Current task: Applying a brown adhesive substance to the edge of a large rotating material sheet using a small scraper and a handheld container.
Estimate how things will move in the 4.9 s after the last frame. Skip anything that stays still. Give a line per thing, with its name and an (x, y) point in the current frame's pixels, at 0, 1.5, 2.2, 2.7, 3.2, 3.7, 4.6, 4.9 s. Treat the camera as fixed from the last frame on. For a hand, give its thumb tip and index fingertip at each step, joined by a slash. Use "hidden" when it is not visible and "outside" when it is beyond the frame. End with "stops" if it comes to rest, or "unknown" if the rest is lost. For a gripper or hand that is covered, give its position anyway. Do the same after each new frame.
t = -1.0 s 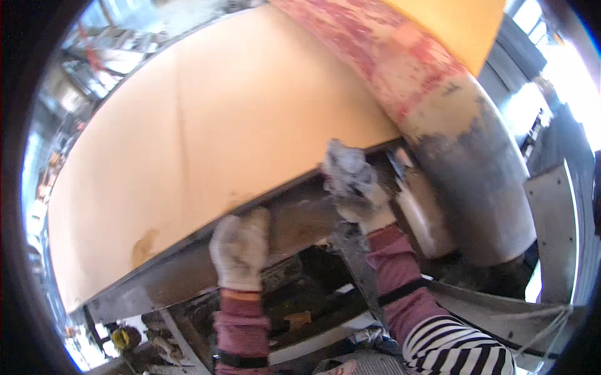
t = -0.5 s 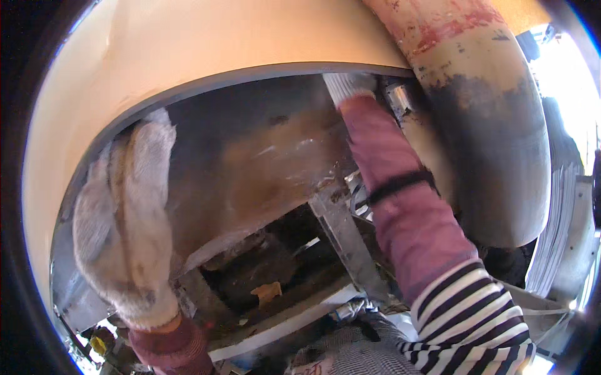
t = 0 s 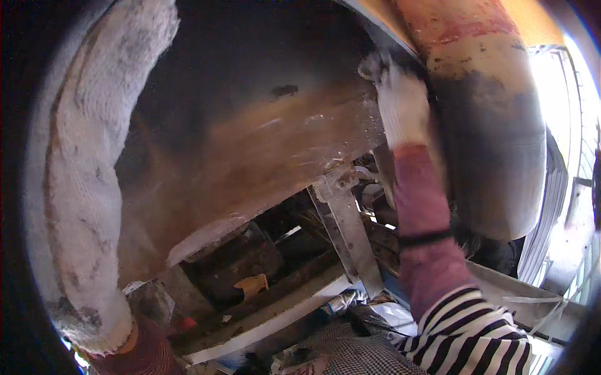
large tan sheet with dark edge: (380, 14) outside outside outside outside (77, 68) hidden hidden
crumpled gray rag: (374, 66) (356, 25) (276, 43) (195, 81) (271, 129) (129, 187) (39, 238) (35, 212)
right hand: (375, 67)/(378, 51) (372, 50)/(372, 41) (364, 38)/(365, 40) (226, 68)/(227, 67) (310, 129)/(310, 113) (148, 212)/(145, 201) (55, 245)/(50, 234) (49, 122)/(52, 112)

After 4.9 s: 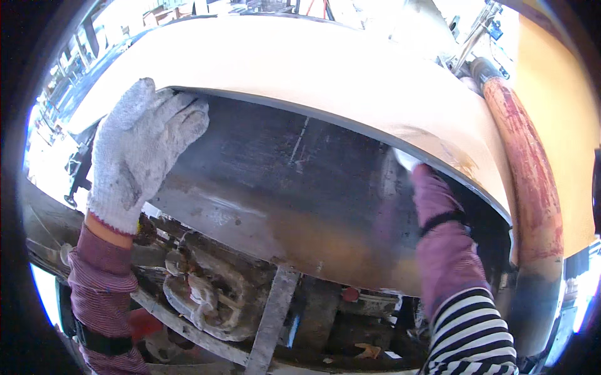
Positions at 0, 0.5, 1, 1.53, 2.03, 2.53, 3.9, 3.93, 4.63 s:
large tan sheet with dark edge: (315, 61) (292, 59) (290, 57) (242, 92) (242, 92) (357, 94) (367, 83) (369, 84) (326, 129)
crumpled gray rag: (304, 146) (333, 127) (298, 123) (230, 143) (183, 162) (402, 195) (412, 164) (394, 163) (251, 208)
left hand: (136, 87)/(179, 86) (146, 103)/(179, 95) (157, 109)/(178, 104) (236, 220)/(213, 195) (223, 222)/(212, 200) (259, 79)/(280, 83) (249, 43)/(296, 64) (243, 51)/(291, 70) (69, 243)/(115, 207)
right hand: (374, 136)/(374, 132) (313, 135)/(317, 133) (286, 139)/(289, 130) (255, 128)/(255, 120) (189, 166)/(191, 154) (414, 214)/(415, 209) (404, 166)/(402, 157) (391, 181)/(390, 171) (249, 242)/(250, 220)

